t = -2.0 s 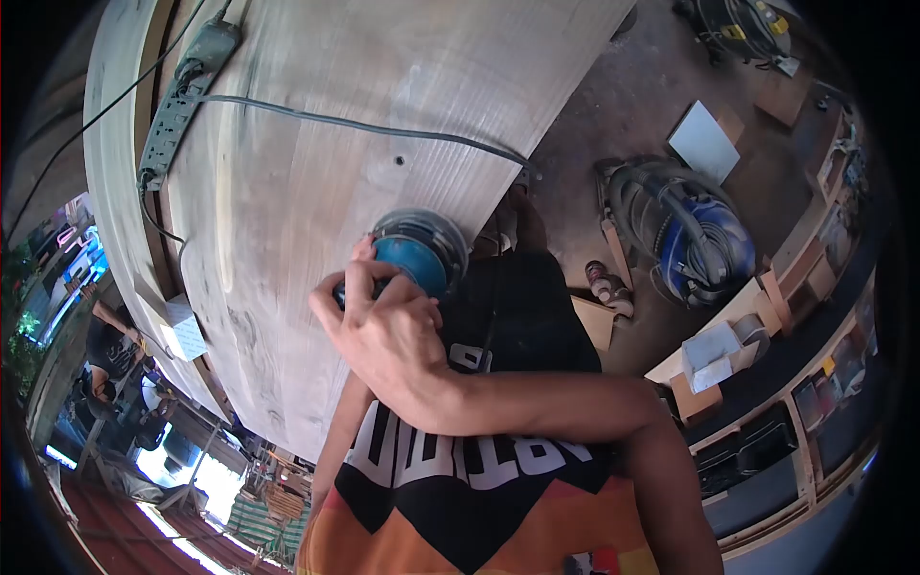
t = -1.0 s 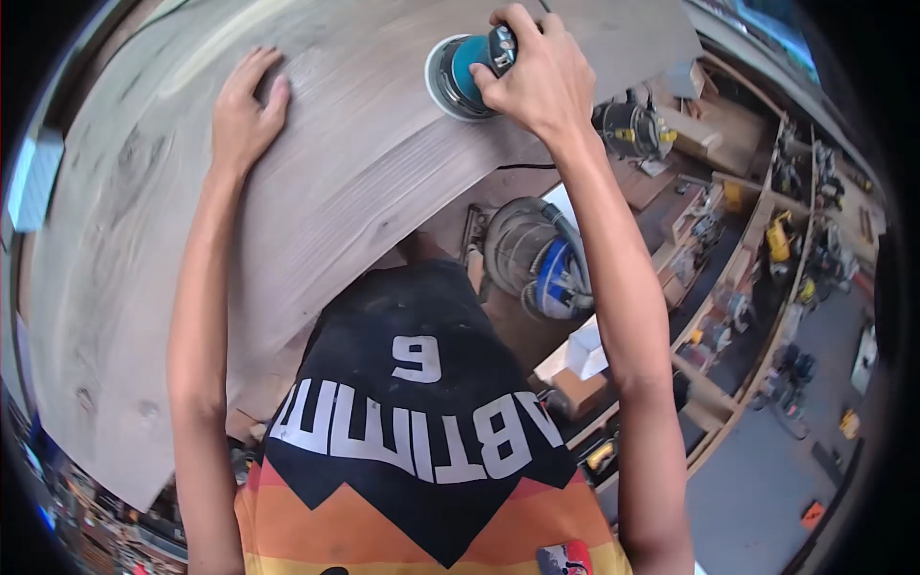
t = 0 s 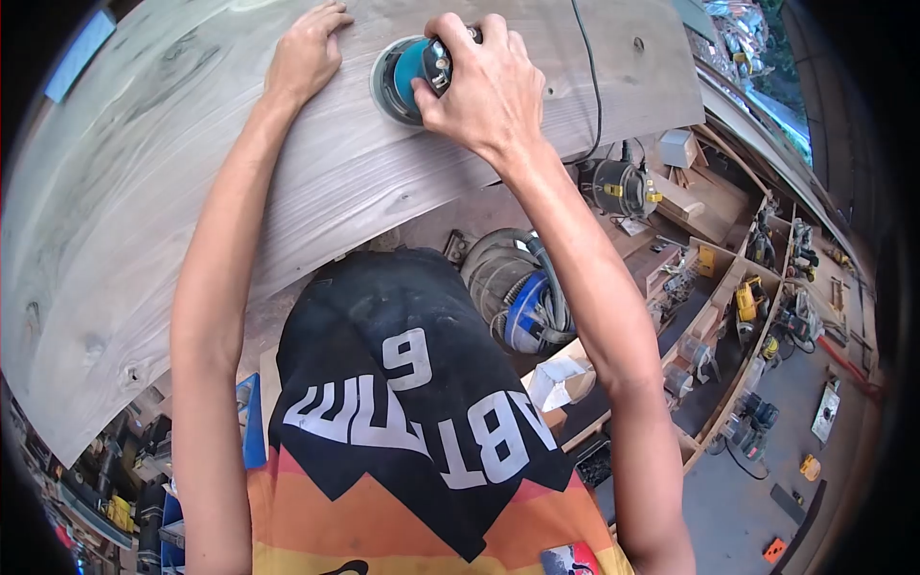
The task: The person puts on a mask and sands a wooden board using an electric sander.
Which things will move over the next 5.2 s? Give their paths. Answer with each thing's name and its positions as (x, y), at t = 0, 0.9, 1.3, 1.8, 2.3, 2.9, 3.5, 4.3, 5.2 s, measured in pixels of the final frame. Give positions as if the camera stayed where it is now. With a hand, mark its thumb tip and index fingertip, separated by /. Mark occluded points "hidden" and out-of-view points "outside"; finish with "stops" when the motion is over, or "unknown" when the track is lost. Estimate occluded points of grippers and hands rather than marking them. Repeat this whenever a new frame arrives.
teal electric orbital sander: (417, 75) (343, 114) (333, 114) (558, 87) (614, 86) (602, 95) (546, 114) (454, 70) (420, 189)
left hand: (331, 31)/(343, 18) (295, 15)/(306, 5) (256, 58)/(260, 39) (411, 188)/(412, 131) (541, 192)/(550, 140) (467, 187)/(473, 132) (450, 171)/(455, 123) (374, 230)/(358, 168) (459, 280)/(428, 192)
right hand: (424, 85)/(430, 41) (357, 118)/(348, 73) (347, 126)/(335, 78) (568, 75)/(593, 52) (625, 74)/(644, 62) (613, 87)/(634, 66) (561, 112)/(584, 76) (464, 75)/(482, 37) (431, 202)/(443, 159)

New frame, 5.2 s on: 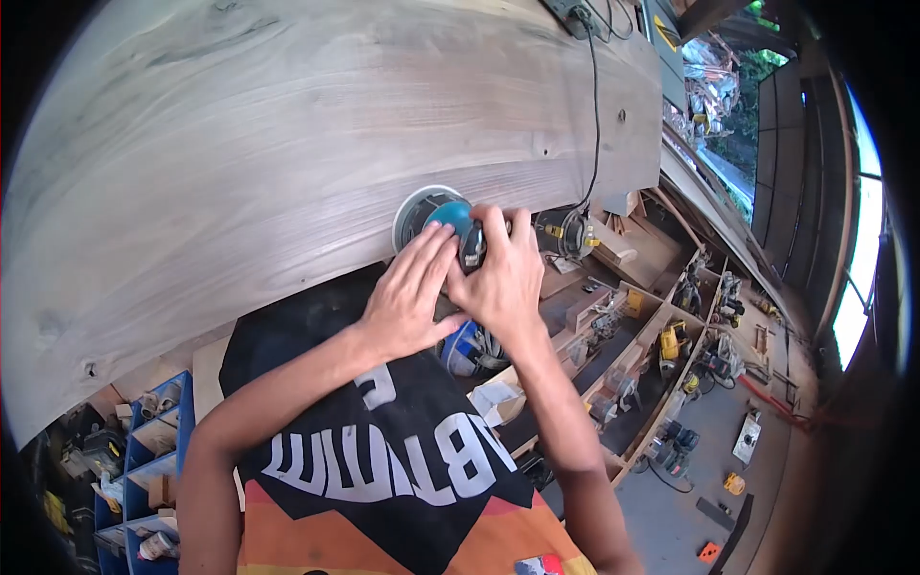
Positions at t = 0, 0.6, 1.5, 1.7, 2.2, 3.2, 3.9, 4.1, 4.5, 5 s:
teal electric orbital sander: (446, 230) (450, 209) (461, 194) (488, 188) (552, 181) (500, 151) (521, 165) (543, 158) (511, 160) (493, 154)
left hand: (459, 313)/(454, 235) (448, 240)/(448, 199) (443, 230)/(426, 192) (466, 220)/(456, 190) (533, 207)/(545, 178) (478, 201)/(468, 143) (480, 335)/(473, 324) (459, 261)/(462, 243) (429, 272)/(431, 259) (428, 270)/(425, 258)
right hand: (454, 244)/(476, 211) (449, 234)/(467, 196) (461, 213)/(458, 184) (491, 215)/(493, 185) (552, 205)/(562, 176) (510, 173)/(526, 138) (531, 169)/(562, 141) (547, 164)/(576, 144) (521, 163)/(553, 141) (499, 161)/(531, 134)

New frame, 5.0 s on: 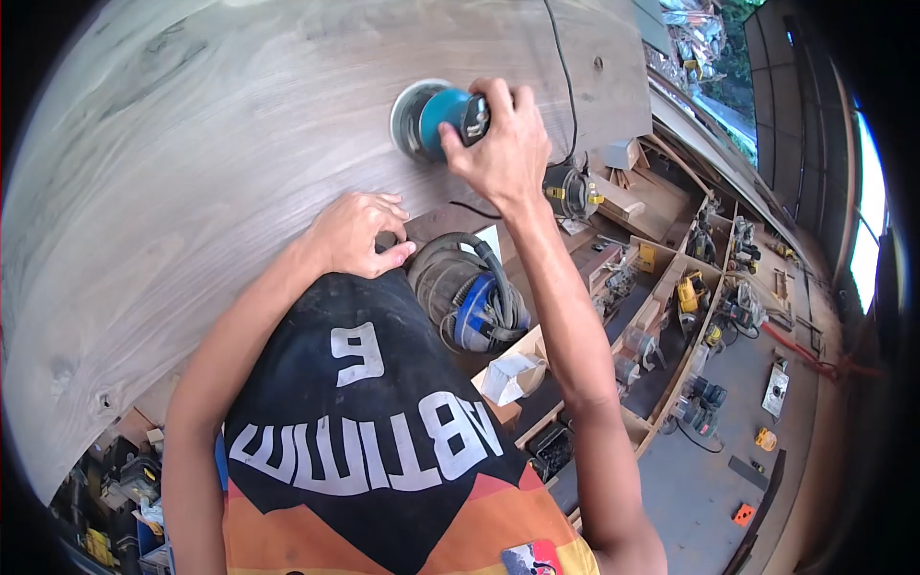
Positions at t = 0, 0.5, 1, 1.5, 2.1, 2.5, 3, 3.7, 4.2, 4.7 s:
teal electric orbital sander: (441, 119) (490, 124) (479, 150) (412, 159) (322, 250) (421, 200) (569, 124) (593, 120) (580, 115) (589, 129)
left hand: (401, 251)/(397, 239) (375, 172)/(379, 139) (336, 155)/(343, 122) (298, 168)/(306, 138) (359, 303)/(320, 237) (406, 221)/(394, 179) (553, 147)/(555, 125) (501, 126)/(515, 103) (510, 116)/(519, 104) (515, 119)/(522, 108)
right hand: (450, 125)/(478, 90) (493, 133)/(523, 106) (481, 158)/(506, 128) (421, 168)/(441, 132) (311, 297)/(312, 240) (396, 233)/(420, 174) (576, 132)/(595, 110) (595, 122)/(616, 108) (588, 119)/(608, 104) (591, 134)/(612, 121)

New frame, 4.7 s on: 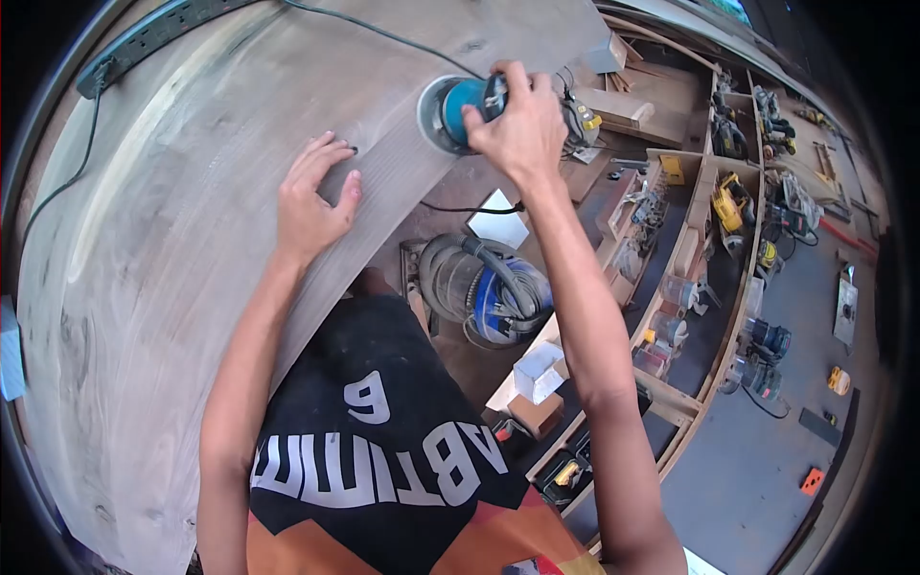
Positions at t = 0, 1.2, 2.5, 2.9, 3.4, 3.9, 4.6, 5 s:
teal electric orbital sander: (461, 111) (402, 184) (499, 101) (507, 104) (440, 165) (481, 156) (473, 85) (352, 116)
black sander power cord: (388, 34) (388, 34) (388, 34) (388, 34) (495, 89) outside (372, 18) (372, 18)
left hand: (348, 173)/(349, 152) (288, 165)/(315, 139) (489, 129)/(476, 99) (467, 45)/(476, 30) (524, 99)/(512, 78) unknown
right hand: (469, 116)/(492, 77) (413, 183)/(431, 138) (503, 123)/(508, 78) (489, 120)/(476, 85) (412, 155)/(408, 129) (453, 166)/(442, 116) (484, 92)/(488, 53) (374, 120)/(362, 81)

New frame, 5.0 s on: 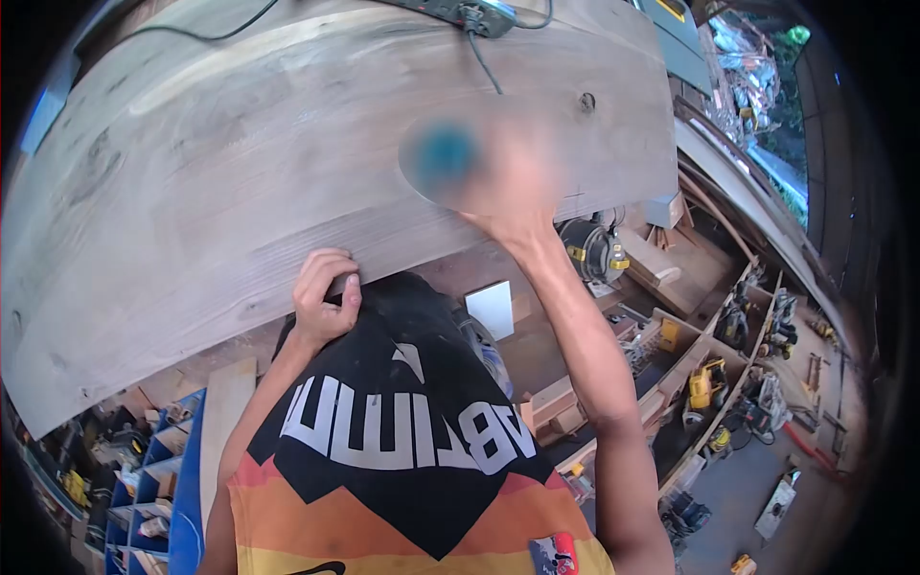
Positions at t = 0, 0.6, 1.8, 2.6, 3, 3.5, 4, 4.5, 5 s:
teal electric orbital sander: (447, 155) (511, 178) (529, 201) (580, 209) (589, 202) (593, 185) (590, 195) (622, 173) hidden
black sander power cord: (486, 68) (486, 68) (486, 68) (486, 68) (486, 68) (486, 68) (583, 112) (628, 107) hidden
left hand: (352, 276)/(352, 270) (408, 292)/(403, 258) (519, 227)/(515, 211) (574, 218)/(570, 202) (586, 210)/(580, 191) (588, 195)/(595, 171) (561, 118)/(559, 98) (597, 18)/(569, 1) unknown
right hand: (460, 169)/(472, 133) (519, 180)/(544, 148) (528, 225)/(539, 193) (580, 232)/(591, 200) (590, 218)/(601, 188) (592, 197)/(609, 171) (592, 207)/(618, 180) (622, 175)/(646, 156) unknown

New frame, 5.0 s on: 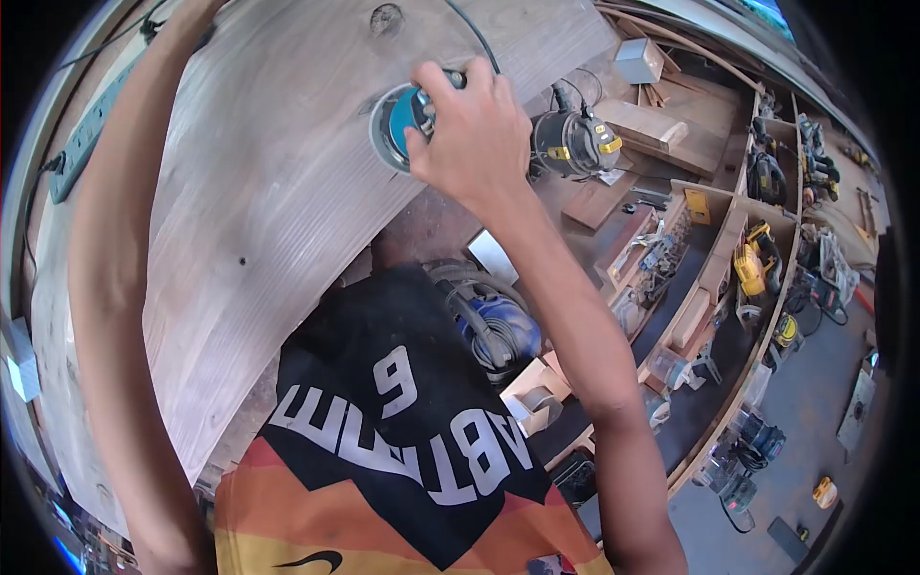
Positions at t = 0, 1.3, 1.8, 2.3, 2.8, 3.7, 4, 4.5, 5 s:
teal electric orbital sander: hidden (325, 220) (321, 330) (298, 308) (214, 425) (193, 407) (200, 375) (177, 477) (178, 492)

